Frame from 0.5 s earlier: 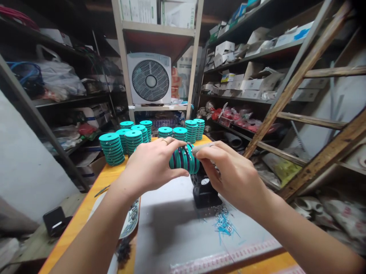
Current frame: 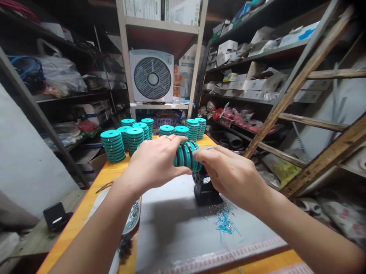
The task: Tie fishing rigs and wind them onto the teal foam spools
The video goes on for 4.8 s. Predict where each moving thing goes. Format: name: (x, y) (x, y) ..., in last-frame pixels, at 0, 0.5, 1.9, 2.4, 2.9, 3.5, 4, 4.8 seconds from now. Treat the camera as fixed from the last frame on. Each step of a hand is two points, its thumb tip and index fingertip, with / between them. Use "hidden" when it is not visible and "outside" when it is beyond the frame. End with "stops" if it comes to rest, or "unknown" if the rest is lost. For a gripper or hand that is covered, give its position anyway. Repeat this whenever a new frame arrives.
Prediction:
row of teal foam spools: (174, 156) (174, 157) (166, 157) (163, 158) (145, 156) stops
left hand: (190, 168)/(187, 142) (190, 167)/(187, 145) (173, 168)/(178, 142) (167, 168)/(175, 141) unknown
right hand: (203, 164)/(200, 164) (203, 167)/(195, 165) (239, 207)/(236, 210) (237, 210)/(234, 213) (250, 217)/(243, 216) (253, 228)/(238, 222) (249, 227)/(231, 215) (239, 229)/(227, 214)

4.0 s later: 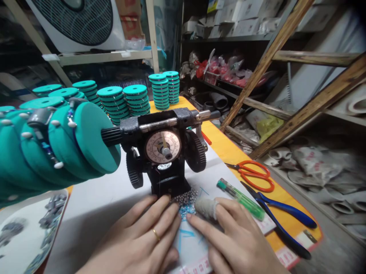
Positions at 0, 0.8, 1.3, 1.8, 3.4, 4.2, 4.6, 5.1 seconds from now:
left hand: (179, 249)/(185, 220) (177, 247)/(183, 217) (183, 240)/(183, 209) (193, 253)/(197, 220) (204, 271)/(214, 247) outside/(196, 235) (197, 248)/(195, 215) (196, 248)/(191, 222)
right hand: (215, 234)/(192, 217) (202, 236)/(186, 216) (214, 235)/(203, 214) (235, 234)/(221, 222) unknown

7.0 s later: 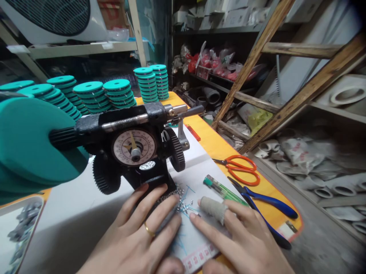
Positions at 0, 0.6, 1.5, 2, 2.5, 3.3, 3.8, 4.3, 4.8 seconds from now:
left hand: (183, 255)/(180, 219) (186, 252)/(187, 216) (192, 247)/(192, 207) (185, 244)/(182, 211) (191, 251)/(191, 207) (184, 257)/(183, 223) (179, 245)/(177, 212) stops
right hand: (203, 265)/(197, 219) (207, 248)/(201, 206) (207, 240)/(201, 209) (209, 247)/(201, 213) (207, 228)/(199, 197) (196, 251)/(188, 208) (200, 238)/(192, 201) (188, 241)/(184, 207) (190, 251)/(184, 214)

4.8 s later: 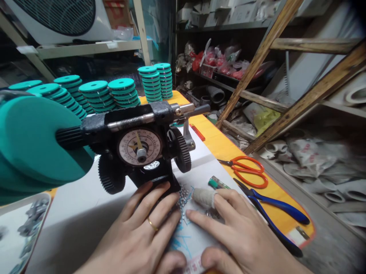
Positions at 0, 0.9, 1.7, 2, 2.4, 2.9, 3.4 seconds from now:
left hand: (186, 248)/(183, 213) (199, 247)/(200, 209) (196, 244)/(200, 205) (197, 241)/(201, 203) (195, 247)/(201, 208) (191, 243)/(192, 208) (201, 244)/(205, 207)
right hand: (196, 255)/(189, 215) (206, 230)/(199, 200) (207, 236)/(200, 197) (211, 230)/(202, 193) (222, 250)/(210, 215) (228, 240)/(213, 206) (242, 241)/(222, 205)

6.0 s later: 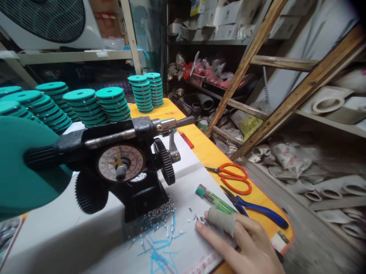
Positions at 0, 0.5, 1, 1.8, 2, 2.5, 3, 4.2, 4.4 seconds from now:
row of teal foam spools: (17, 166) (17, 166) (17, 166) outside outside outside outside outside outside
right hand: (206, 272)/(198, 227) (212, 261)/(202, 221) unknown

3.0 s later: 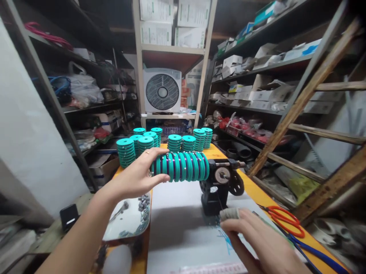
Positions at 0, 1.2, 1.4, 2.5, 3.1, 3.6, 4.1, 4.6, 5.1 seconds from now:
left hand: (168, 177)/(169, 153) (167, 178)/(168, 155) (167, 178)/(168, 154) (166, 179)/(167, 155) (166, 179)/(167, 155) (154, 167)/(153, 148) (150, 162)/(151, 155) (149, 163)/(152, 167) (154, 155)/(155, 166)
right hand: (234, 236)/(225, 232) (173, 161)/(172, 159) (173, 164)/(170, 162) (176, 172)/(166, 170) (177, 178)/(167, 170) unknown

